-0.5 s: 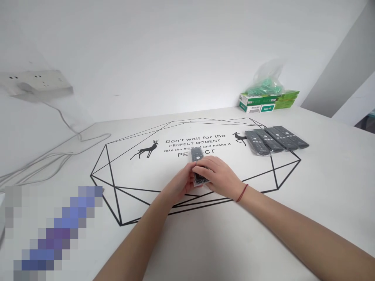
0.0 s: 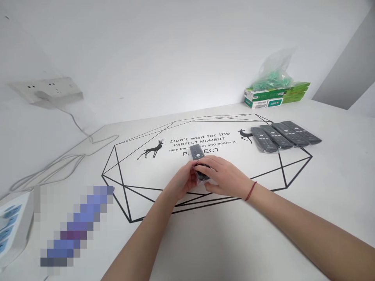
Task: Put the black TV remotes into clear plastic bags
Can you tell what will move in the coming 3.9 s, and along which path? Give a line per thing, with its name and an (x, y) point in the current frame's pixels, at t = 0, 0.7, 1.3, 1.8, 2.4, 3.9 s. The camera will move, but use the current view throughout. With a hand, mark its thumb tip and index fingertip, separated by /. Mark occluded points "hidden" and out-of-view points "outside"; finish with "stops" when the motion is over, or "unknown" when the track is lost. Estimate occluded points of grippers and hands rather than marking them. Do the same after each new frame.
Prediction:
black TV remote: (199, 162) (192, 156) (202, 155) (241, 137) (247, 139) (247, 139)
clear plastic bag: (199, 162) (192, 156) (202, 155) (241, 137) (247, 139) (247, 139)
left hand: (201, 162)/(203, 167) (197, 159)/(202, 161) (190, 157)/(186, 150) (190, 161)/(192, 157) (197, 167)/(202, 165) (215, 179)/(218, 166)
right hand: (207, 179)/(195, 172) (208, 175)/(194, 171) (209, 171)/(201, 169) (236, 150)/(236, 148) (222, 162)/(221, 158) (207, 182)/(204, 186)

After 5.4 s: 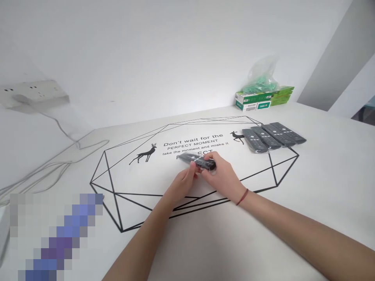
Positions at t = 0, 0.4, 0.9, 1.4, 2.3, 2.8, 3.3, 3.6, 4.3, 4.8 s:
black TV remote: (198, 161) (180, 156) (184, 170) (177, 187) (181, 183) (187, 171) (188, 169) (191, 170) (192, 169) (185, 165)
clear plastic bag: (196, 160) (181, 163) (172, 150) (126, 176) (117, 185) (116, 196) stops
black battery cover: hidden hidden hidden hidden hidden hidden (201, 182) (197, 186) (197, 188) (192, 184)
left hand: (194, 162)/(206, 170) (187, 157)/(190, 158) (178, 154)/(182, 148) (122, 159)/(116, 153) (133, 185)/(134, 180) (163, 153)/(174, 155) (189, 159)/(195, 163) (192, 159)/(196, 160) (188, 156)/(198, 159) (180, 153)/(188, 152)
right hand: (206, 168)/(206, 161) (190, 180)/(198, 164) (186, 190)/(186, 191) (186, 194)/(191, 205) (187, 191)/(190, 199) (190, 183)/(192, 188) (191, 184)/(193, 179) (191, 174)/(189, 180) (190, 177)/(189, 181) (188, 181)/(188, 185)

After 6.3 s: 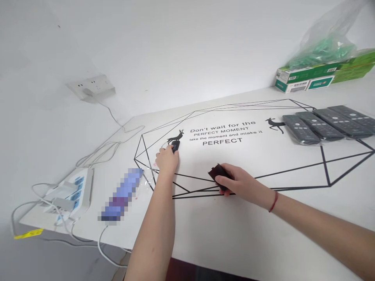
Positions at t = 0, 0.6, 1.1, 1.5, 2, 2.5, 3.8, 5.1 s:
black TV remote: (301, 130) (301, 130) (301, 130) (301, 130) (301, 130) (301, 130) (301, 130) (228, 149)
clear plastic bag: (301, 130) (301, 130) (301, 130) (301, 130) (301, 130) (301, 130) (301, 130) (228, 149)
black battery cover: (220, 176) (218, 179) (202, 192) (164, 194) (162, 193) (159, 189) hidden (156, 181)
left hand: (176, 151)/(172, 147) (176, 149)/(170, 145) (172, 145)/(172, 143) (168, 152)/(166, 150) (171, 159)/(170, 152) (171, 159)/(170, 151) (173, 154)/(171, 148) (223, 146)/(230, 149)
right hand: (217, 178)/(220, 181) (214, 182)/(209, 173) (206, 205)/(198, 184) (170, 202)/(167, 186) (172, 199)/(170, 190) (167, 213)/(164, 195) (233, 167)/(232, 159) (239, 161)/(241, 147)

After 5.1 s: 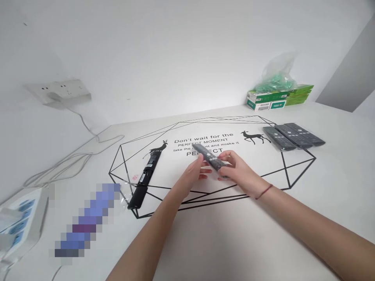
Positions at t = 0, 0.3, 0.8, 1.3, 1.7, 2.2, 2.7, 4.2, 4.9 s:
black TV remote: (211, 159) (204, 162) (200, 161) (203, 163) (203, 163) (205, 166) (199, 159) (192, 178) (194, 181)
clear plastic bag: (211, 159) (204, 162) (200, 161) (203, 163) (202, 163) (204, 166) (200, 161) (147, 131) (119, 172)
left hand: (205, 157)/(212, 159) (204, 158)/(209, 160) (199, 156)/(201, 162) (201, 156)/(202, 163) (200, 156)/(201, 165) (207, 160)/(205, 169) (197, 154)/(199, 158) (155, 139)/(153, 133) (126, 157)/(123, 152)
right hand: (220, 170)/(221, 158) (210, 180)/(211, 160) (213, 178)/(208, 180) (219, 180)/(217, 186) (218, 180)/(220, 186) (213, 182)/(212, 182) (215, 181)/(213, 181) (198, 198)/(201, 201) (199, 195)/(203, 201)

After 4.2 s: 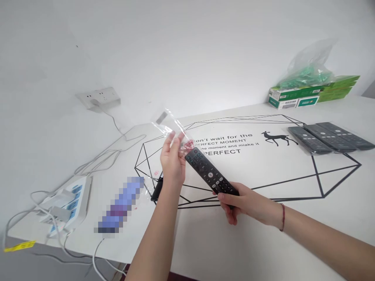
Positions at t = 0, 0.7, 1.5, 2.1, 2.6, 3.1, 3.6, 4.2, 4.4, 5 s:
black TV remote: (212, 176) (213, 179) (212, 178) (212, 178) (225, 165) (225, 166) (225, 163) (224, 165) (224, 164) (195, 161)
clear plastic bag: (172, 130) (145, 167) (152, 175) (150, 180) stops
left hand: (177, 138)/(174, 132) (150, 154)/(148, 149) (159, 163)/(160, 162) (155, 169)/(155, 165) (207, 147)/(227, 154) (217, 157)/(232, 164) (226, 159)/(228, 163) (224, 159)/(226, 160) (223, 158)/(225, 159) (194, 153)/(193, 148)
right hand: (217, 196)/(219, 200) (218, 193)/(221, 200) (218, 191)/(220, 199) (218, 192)/(222, 200) (235, 163)/(223, 182) (225, 172)/(218, 177) (226, 172)/(220, 181) (225, 173)/(221, 182) (225, 173)/(221, 182) (221, 178)/(218, 184)

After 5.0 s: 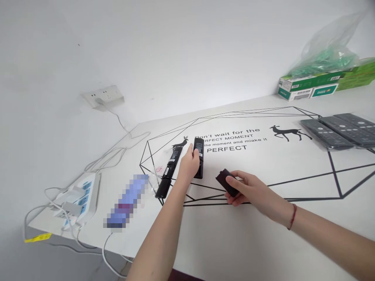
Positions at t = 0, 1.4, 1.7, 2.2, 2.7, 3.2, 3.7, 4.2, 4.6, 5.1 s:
black TV remote: (198, 158) (183, 160) (184, 160) (183, 161) (180, 162) stops
black TV remote: (326, 133) (326, 133) (326, 133) (326, 133) (326, 133) (326, 133) (318, 129) (272, 139) (231, 148) (204, 153)
clear plastic bag: (326, 133) (326, 133) (326, 133) (326, 133) (326, 133) (326, 133) (318, 129) (272, 139) (231, 148) (208, 160)
black battery cover: (228, 183) (231, 195) (225, 197) (213, 201) (173, 196) (171, 189) stops
left hand: (197, 149)/(196, 144) (187, 161)/(187, 155) (188, 161)/(188, 155) (186, 161)/(187, 155) (173, 153)/(176, 152) (180, 151)/(183, 151) (197, 152)/(198, 152) (211, 156)/(212, 157) (223, 151)/(231, 152) (200, 145)/(211, 144)
right hand: (225, 175)/(222, 181) (227, 190)/(226, 189) (230, 206)/(222, 193) (221, 210)/(213, 202) (178, 216)/(176, 194) (184, 204)/(181, 187) (310, 140)/(317, 136) unknown

